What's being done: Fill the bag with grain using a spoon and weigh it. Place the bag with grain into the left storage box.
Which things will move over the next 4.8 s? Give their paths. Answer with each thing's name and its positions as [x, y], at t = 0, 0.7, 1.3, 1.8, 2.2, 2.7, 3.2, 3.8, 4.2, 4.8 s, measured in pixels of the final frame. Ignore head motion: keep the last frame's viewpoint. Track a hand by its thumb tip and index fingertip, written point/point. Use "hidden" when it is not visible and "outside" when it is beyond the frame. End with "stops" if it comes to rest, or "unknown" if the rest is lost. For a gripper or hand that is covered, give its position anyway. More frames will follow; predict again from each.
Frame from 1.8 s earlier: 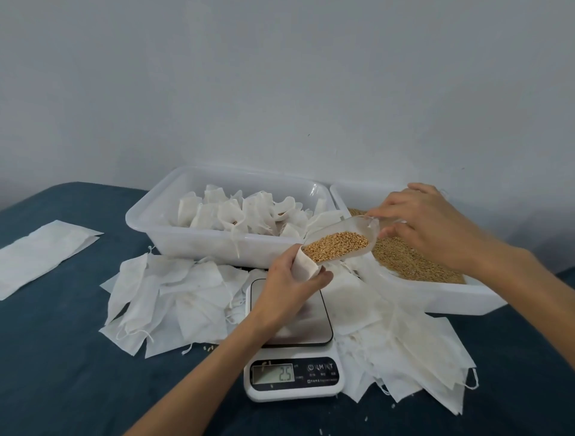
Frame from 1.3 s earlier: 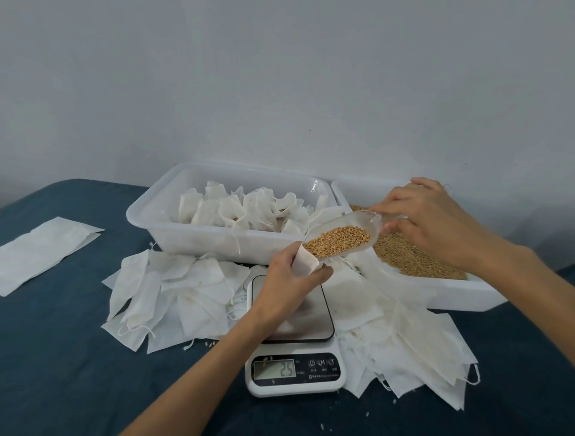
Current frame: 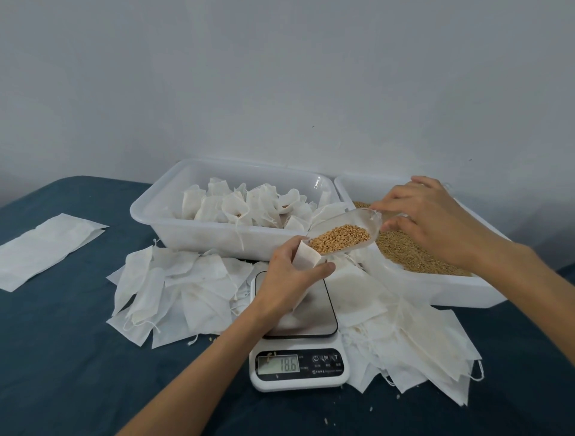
clear plastic scoop: [348, 232] [347, 231] [347, 231] [347, 231] [347, 229] [346, 232] [347, 238] [411, 255] stops
white drawstring bag: [305, 266] [306, 267] [306, 267] [305, 267] [305, 267] [304, 268] [303, 268] [304, 268] [306, 260] [184, 176]
left hand: [333, 264]/[324, 249] [333, 264]/[322, 254] [334, 264]/[323, 252] [332, 263]/[322, 251] [333, 263]/[321, 252] [332, 263]/[322, 250] [331, 262]/[322, 247] [328, 263]/[318, 238] [309, 238]/[321, 245] [176, 159]/[191, 161]
right hand: [388, 222]/[370, 211] [387, 221]/[373, 210] [388, 221]/[372, 209] [386, 221]/[371, 208] [385, 219]/[370, 206] [384, 221]/[368, 208] [378, 245]/[370, 234] [427, 268]/[437, 268] [341, 259]/[339, 272] [339, 277]/[334, 291]

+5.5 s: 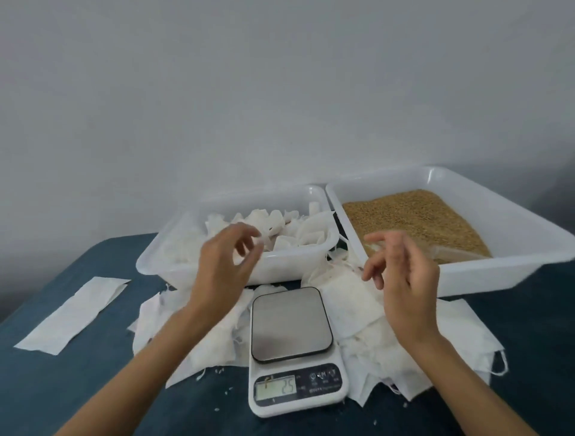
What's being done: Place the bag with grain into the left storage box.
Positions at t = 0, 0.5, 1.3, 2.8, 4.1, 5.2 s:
white drawstring bag: [350, 301] [358, 304] [323, 283] [320, 287] [315, 263] [314, 269]
left hand: [258, 244]/[257, 240] [356, 307]/[357, 311] [324, 281]/[315, 292] [321, 277]/[325, 287] [305, 273]/[309, 266] [297, 266]/[303, 258]
right hand: [392, 235]/[368, 241] [383, 242]/[359, 247] [328, 275]/[331, 272] [328, 277]/[330, 277] [331, 271]/[331, 279] [329, 270]/[320, 279]

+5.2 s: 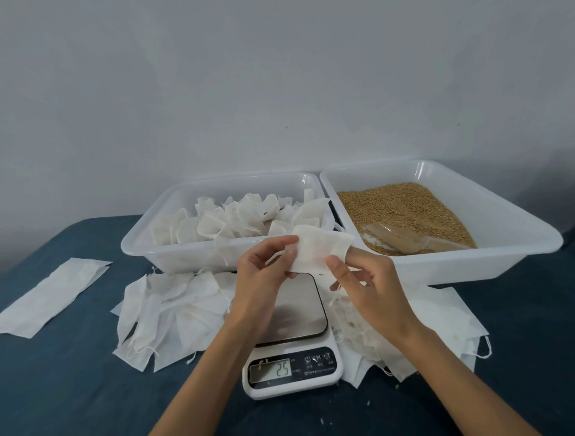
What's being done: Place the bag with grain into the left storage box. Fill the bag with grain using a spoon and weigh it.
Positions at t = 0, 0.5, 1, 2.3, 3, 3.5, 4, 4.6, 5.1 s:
clear plastic scoop: [404, 240] [404, 240] [404, 240] [399, 209] [413, 210] [323, 215] [322, 224] [318, 231] [316, 228]
white drawstring bag: [316, 250] [310, 252] [299, 274] [291, 270] [284, 267] [282, 265] [283, 265] [287, 270] [290, 269]
left hand: [294, 250]/[300, 241] [298, 246]/[291, 225] [310, 280]/[312, 250] [313, 263]/[304, 253] [309, 261]/[299, 250] [306, 258]/[292, 247] [305, 261]/[295, 256] [313, 263]/[301, 253] [317, 265]/[303, 239]
right hand: [329, 253]/[317, 263] [336, 249]/[336, 270] [310, 239]/[298, 254] [406, 211]/[419, 207] [431, 217]/[438, 215] [348, 224]/[339, 208] [352, 222]/[340, 207] [346, 228]/[334, 210] [344, 223]/[330, 203]

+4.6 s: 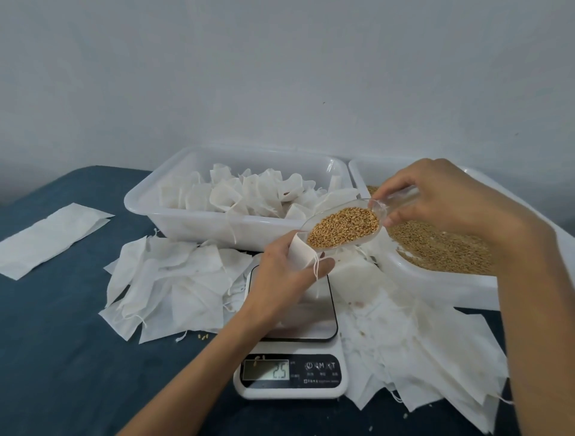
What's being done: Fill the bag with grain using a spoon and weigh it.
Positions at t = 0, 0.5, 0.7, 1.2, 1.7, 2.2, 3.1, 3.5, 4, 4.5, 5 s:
left hand: [334, 259]/[321, 245] [339, 262]/[326, 230] [339, 267]/[326, 233] [337, 262]/[328, 241] [336, 262]/[326, 240] [334, 261]/[327, 240] [335, 262]/[323, 241] [335, 259]/[326, 239] [335, 259]/[327, 239] [337, 268]/[324, 239] [335, 265]/[321, 237]
right hand: [379, 227]/[370, 203] [380, 221]/[370, 195] [383, 219]/[370, 190] [381, 222]/[368, 194] [382, 223]/[368, 195] [380, 223]/[369, 195] [382, 221]/[370, 193] [384, 224]/[371, 199] stops

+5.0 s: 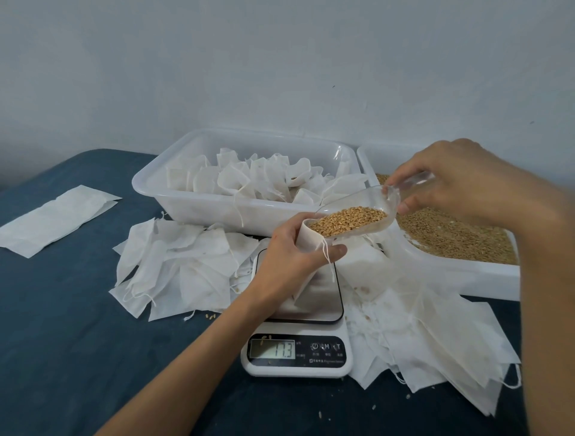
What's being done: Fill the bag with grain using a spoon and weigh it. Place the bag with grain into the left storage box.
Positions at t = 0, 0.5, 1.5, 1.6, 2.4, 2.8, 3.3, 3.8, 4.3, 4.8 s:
clear plastic scoop: [357, 212] [356, 212] [357, 209] [358, 210] [418, 176] [437, 242] [448, 243] stops
white drawstring bag: [311, 250] [310, 250] [310, 250] [310, 250] [306, 252] [310, 254] [292, 167] [244, 175] stops
white drawstring bag: hidden hidden hidden hidden hidden hidden hidden [383, 269] [384, 277] [349, 213]
left hand: [342, 250]/[329, 222] [342, 250]/[327, 220] [344, 247]/[328, 218] [344, 246]/[329, 216] [331, 241]/[322, 213] [337, 248]/[329, 221] [296, 145]/[311, 143] [315, 181]/[316, 163] [395, 278]/[380, 265] [324, 217]/[325, 221]
right hand: [393, 210]/[381, 185] [392, 210]/[379, 185] [389, 209]/[378, 182] [390, 210]/[380, 184] [441, 205]/[442, 189] [470, 249]/[463, 247] [375, 236]/[372, 237] [399, 207]/[394, 209] [403, 203]/[399, 206] [351, 226]/[352, 208]

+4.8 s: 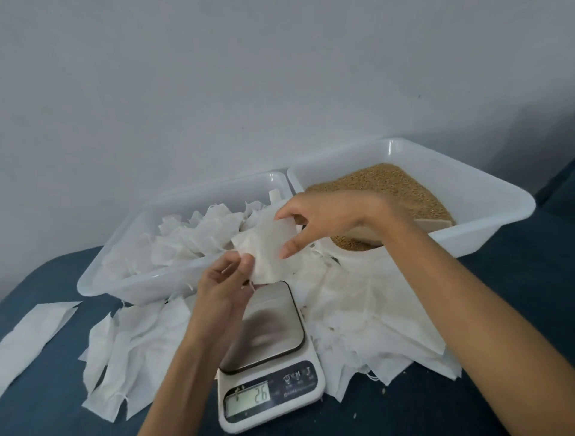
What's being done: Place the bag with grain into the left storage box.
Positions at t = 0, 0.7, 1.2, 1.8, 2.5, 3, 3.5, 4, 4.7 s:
white drawstring bag: [267, 248] [250, 257] [243, 258] [248, 262] [255, 263] [256, 258] [253, 267] [259, 263] [266, 273]
left hand: [253, 257]/[255, 260] [254, 259]/[261, 263] [252, 258]/[263, 262] [261, 261]/[268, 266] [251, 257]/[256, 271] [260, 265]/[265, 258] [260, 270]/[263, 256] [258, 270]/[260, 249] [267, 280]/[277, 259]
right hand: [277, 256]/[280, 237] [248, 251]/[248, 234] [244, 270]/[256, 250] [240, 267]/[253, 251] [266, 230]/[254, 251] [244, 253]/[263, 252] [255, 255]/[259, 237] [263, 230]/[262, 230] [256, 250]/[263, 249]

